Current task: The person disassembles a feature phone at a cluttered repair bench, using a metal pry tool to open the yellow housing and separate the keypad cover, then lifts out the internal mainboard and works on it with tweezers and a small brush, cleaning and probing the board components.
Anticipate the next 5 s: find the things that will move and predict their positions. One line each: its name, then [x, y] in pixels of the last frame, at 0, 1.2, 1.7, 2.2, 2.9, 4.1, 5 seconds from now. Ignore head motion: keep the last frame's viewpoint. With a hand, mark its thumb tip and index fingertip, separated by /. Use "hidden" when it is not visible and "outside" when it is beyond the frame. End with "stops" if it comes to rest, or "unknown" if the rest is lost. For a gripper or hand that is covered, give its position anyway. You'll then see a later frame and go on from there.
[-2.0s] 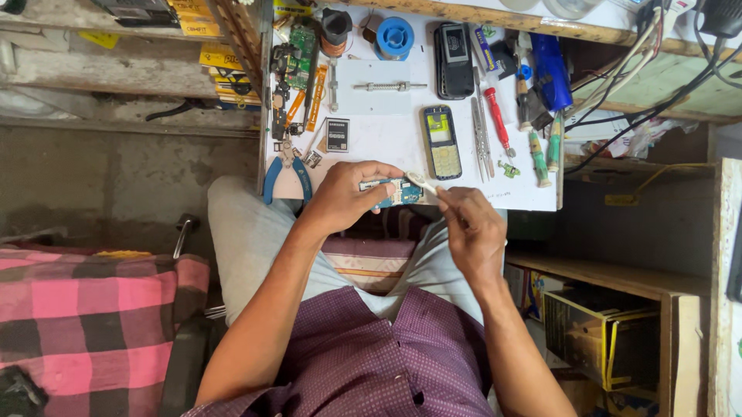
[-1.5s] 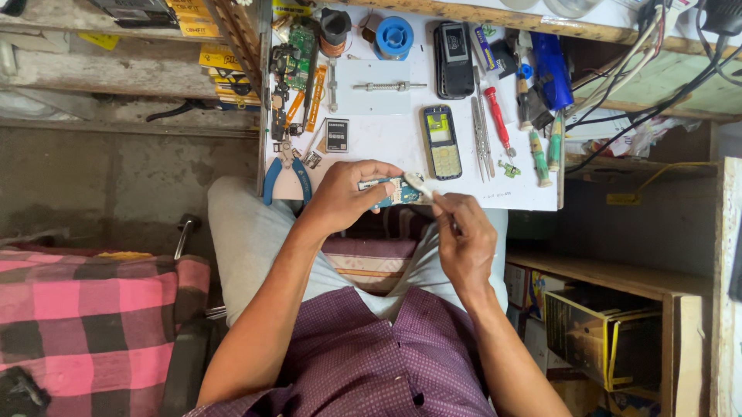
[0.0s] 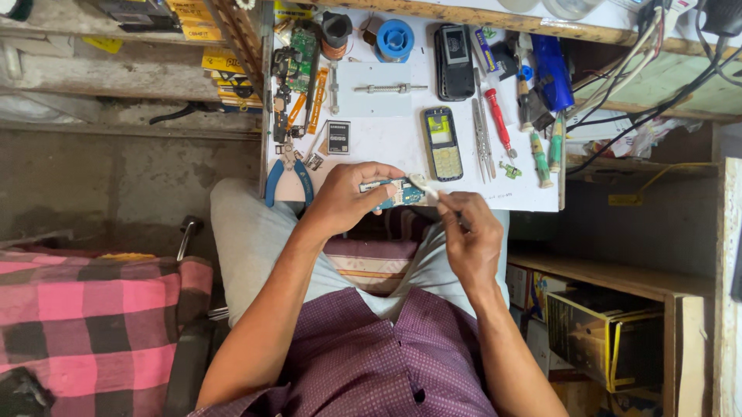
blue phone mainboard: [394, 193] [396, 194] [395, 197] [395, 198] [396, 197] [389, 179] [389, 184]
white and blue toothbrush: [452, 208] [497, 178] [476, 180] [487, 171] [490, 168] [428, 215] [423, 207]
left hand: [393, 189]/[400, 178] [394, 192]/[403, 182] [394, 195]/[404, 184] [392, 195]/[402, 183] [393, 196]/[404, 184] [388, 176]/[393, 163] [390, 181]/[395, 167]
right hand: [437, 208]/[439, 200] [483, 187]/[472, 177] [466, 191]/[452, 182] [476, 186]/[459, 175] [476, 187]/[456, 171] [418, 220]/[426, 193] [414, 203]/[413, 176]

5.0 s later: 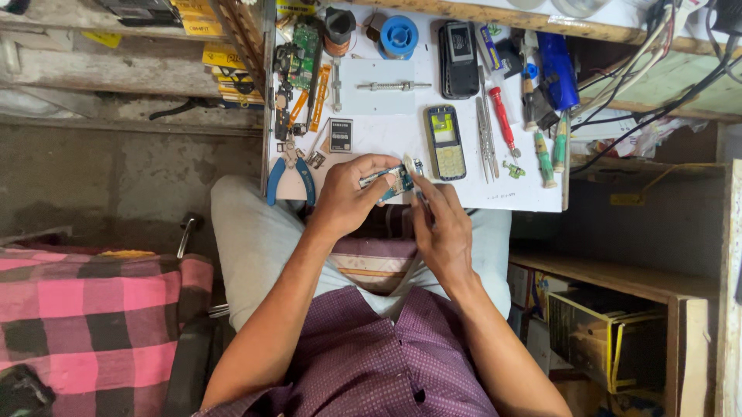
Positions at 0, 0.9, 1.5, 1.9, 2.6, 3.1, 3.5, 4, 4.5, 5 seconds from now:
blue phone mainboard: [391, 182] [399, 192] [400, 197] [401, 197] [413, 190] [389, 196] [387, 196] [388, 195] [390, 179] [379, 190]
white and blue toothbrush: [425, 206] [495, 171] [503, 174] [483, 173] [512, 195] [483, 222] [471, 223] [464, 231] [474, 211] [464, 189]
left hand: [392, 179]/[397, 165] [398, 197]/[406, 181] [400, 201]/[407, 186] [401, 200]/[403, 173] [398, 206]/[414, 184] [383, 215]/[394, 205] [384, 219]/[396, 208] [385, 218]/[396, 209] [387, 181]/[389, 168] [379, 185]/[378, 171]
right hand: [416, 202]/[415, 174] [481, 186]/[465, 168] [488, 191]/[464, 172] [473, 192]/[448, 176] [500, 194]/[496, 174] [467, 222]/[461, 202] [454, 225]/[440, 203] [451, 238]/[436, 217] [463, 208]/[462, 190] [455, 185]/[453, 168]

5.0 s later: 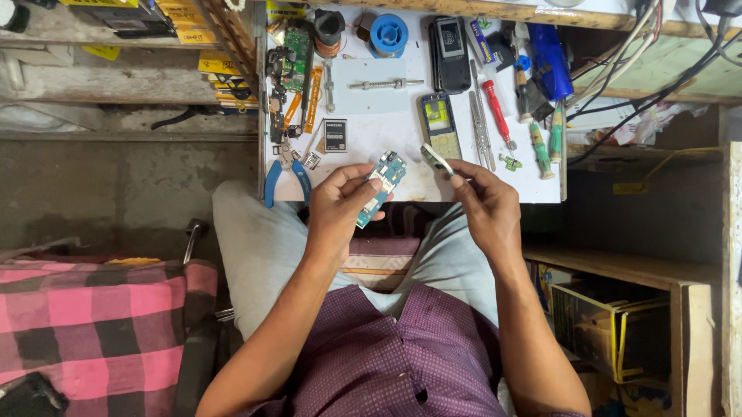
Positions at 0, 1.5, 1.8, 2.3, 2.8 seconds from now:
blue phone mainboard: [378, 189] [385, 207] [383, 204] [384, 204] [387, 210]
white and blue toothbrush: [463, 184] [453, 215] [469, 206] [466, 211] [481, 197]
left hand: [377, 183]/[376, 170] [385, 199]/[391, 184] [382, 198]/[387, 182] [384, 198]/[390, 183] [388, 203]/[396, 189]
right hand: [453, 180]/[450, 163] [444, 214]/[436, 204] [454, 205]/[451, 189] [449, 215]/[441, 201] [465, 206]/[461, 194]

